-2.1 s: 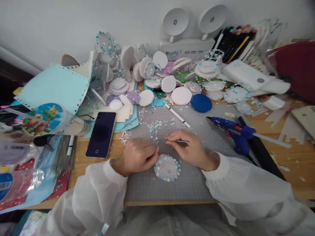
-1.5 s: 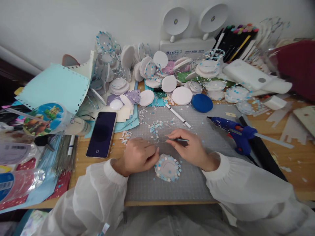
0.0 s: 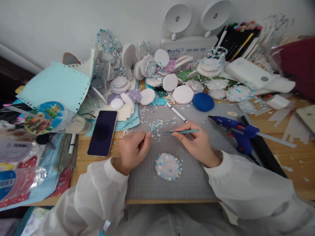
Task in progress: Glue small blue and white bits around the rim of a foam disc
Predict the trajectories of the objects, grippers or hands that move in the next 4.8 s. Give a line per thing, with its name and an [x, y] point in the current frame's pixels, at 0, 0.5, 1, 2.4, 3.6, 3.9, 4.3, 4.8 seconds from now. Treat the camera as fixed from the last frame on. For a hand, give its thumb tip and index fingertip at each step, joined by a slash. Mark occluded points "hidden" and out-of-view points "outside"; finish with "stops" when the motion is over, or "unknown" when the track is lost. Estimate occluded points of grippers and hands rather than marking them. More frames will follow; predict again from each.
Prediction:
teal tweezers: [181, 132] [178, 138] [183, 131] [182, 133] [182, 132] [189, 130] [198, 168] [160, 185]
small white bit: hidden hidden hidden [160, 140] [166, 140] [168, 136] [165, 138] hidden
left hand: [148, 136]/[143, 147] [145, 136]/[147, 134] [149, 137]/[153, 135] [158, 139]/[159, 142] [159, 143]/[162, 144] [156, 139]/[154, 145] [154, 143]/[157, 154] [157, 153]/[159, 165]
right hand: [174, 133]/[178, 133] [170, 139]/[172, 139] [175, 132]/[180, 131] [179, 133]/[182, 132] [181, 130]/[186, 132] [188, 129]/[191, 130] [184, 160]/[183, 165] [164, 177]/[156, 178]

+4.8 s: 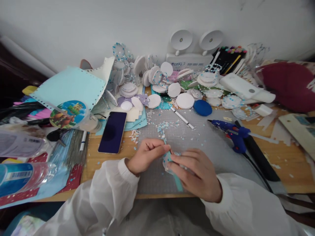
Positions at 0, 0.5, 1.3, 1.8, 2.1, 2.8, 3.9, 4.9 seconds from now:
teal tweezers: [174, 172] [156, 157] [165, 159] stops
blue hot glue gun: [231, 131] [231, 131] [223, 116] [202, 132] stops
left hand: [170, 146]/[170, 157] [165, 138]/[161, 151] [176, 142]/[169, 153] [175, 146]/[166, 157] [176, 147]/[166, 158] [176, 147]/[166, 157] [176, 147]/[163, 156] [176, 147]/[166, 157]
right hand: [177, 165]/[170, 166] [234, 148]/[245, 141] [213, 127]/[221, 126] [198, 138]/[204, 140] [197, 138]/[204, 141] [197, 138]/[204, 141] [196, 138]/[202, 140] [197, 137]/[205, 141]

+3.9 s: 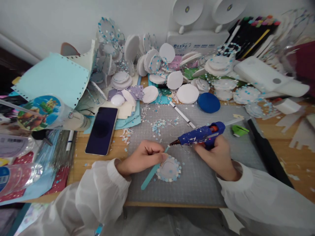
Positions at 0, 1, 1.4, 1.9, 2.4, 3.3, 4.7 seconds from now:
teal tweezers: [154, 170] [154, 170] [154, 170] [153, 172] [154, 171] [157, 173] [199, 135]
blue hot glue gun: [202, 136] [204, 137] [204, 137] [204, 137] [209, 140] [249, 138] [249, 138]
small white bit: [169, 146] [169, 146] [169, 145] [169, 147] [169, 146] hidden [177, 149]
left hand: [169, 156]/[154, 164] [169, 156]/[157, 166] [168, 156]/[156, 166] [170, 157]/[153, 164] [171, 156]/[158, 166] [169, 156]/[163, 167] [165, 164]/[171, 154]
right hand: [196, 142]/[203, 145] [197, 141]/[206, 147] [197, 142]/[205, 148] [198, 141]/[204, 147] [198, 140]/[205, 138] [228, 175]/[237, 172] [199, 135]/[198, 133]

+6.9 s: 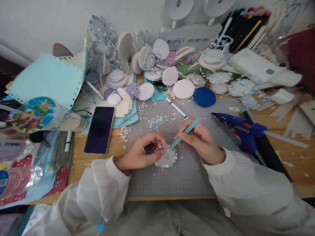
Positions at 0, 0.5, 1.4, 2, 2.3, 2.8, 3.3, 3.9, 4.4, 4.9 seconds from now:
teal tweezers: [185, 133] [184, 133] [195, 125] [187, 134] [186, 134] [182, 137] [184, 136] [210, 128] [238, 122] [198, 128]
foam disc with blue and white decorated rim: [166, 157] [167, 156] [164, 156] [161, 152] [162, 151] [162, 151] [162, 151] [163, 149] [153, 141] [166, 157]
left hand: [166, 152]/[166, 147] [166, 152]/[165, 147] [159, 143]/[157, 139] [155, 133]/[154, 131] [155, 133]/[155, 131] [156, 133]/[155, 131] [155, 132]/[155, 130] [155, 133]/[154, 132] [146, 127]/[145, 125] [163, 149]/[162, 146]
right hand: [181, 135]/[182, 135] [179, 134]/[180, 134] [196, 121]/[197, 122] [187, 134]/[186, 132] [182, 136]/[184, 133] [178, 140]/[179, 136] [182, 137]/[183, 135] [213, 120]/[212, 123] [232, 114]/[236, 114] [199, 131]/[199, 127]

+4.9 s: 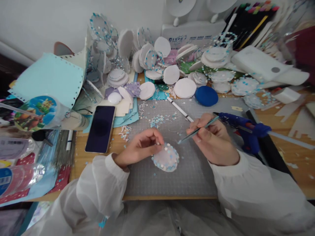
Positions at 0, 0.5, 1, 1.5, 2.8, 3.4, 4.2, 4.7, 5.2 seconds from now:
teal tweezers: [199, 128] [194, 128] [185, 134] [189, 125] [188, 133] stops
left hand: [163, 149]/[162, 146] [165, 156]/[173, 151] [167, 151]/[168, 144] [160, 138]/[161, 136] [167, 150]/[164, 147] [165, 147]/[166, 145] [164, 145]/[166, 144] [163, 143]/[165, 143] [161, 141]/[162, 140]
right hand: [199, 131]/[200, 127] [192, 129]/[196, 127] [181, 136]/[183, 135] [186, 124]/[188, 123] [185, 137]/[186, 132] [184, 136]/[187, 131] [183, 134]/[185, 129] [183, 134]/[186, 130] [182, 137]/[187, 133]

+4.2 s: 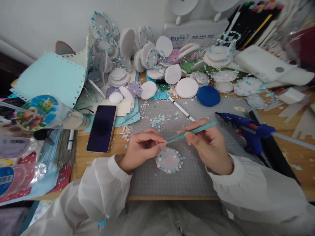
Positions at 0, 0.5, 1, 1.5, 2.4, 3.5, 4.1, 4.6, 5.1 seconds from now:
right hand: [185, 135]/[188, 130] [185, 135]/[188, 131] [185, 137]/[190, 134] [185, 137]/[190, 133] [189, 134]/[193, 132] [187, 139]/[192, 136] [186, 139]/[191, 136] [185, 139]/[189, 136] [183, 138]/[188, 137]

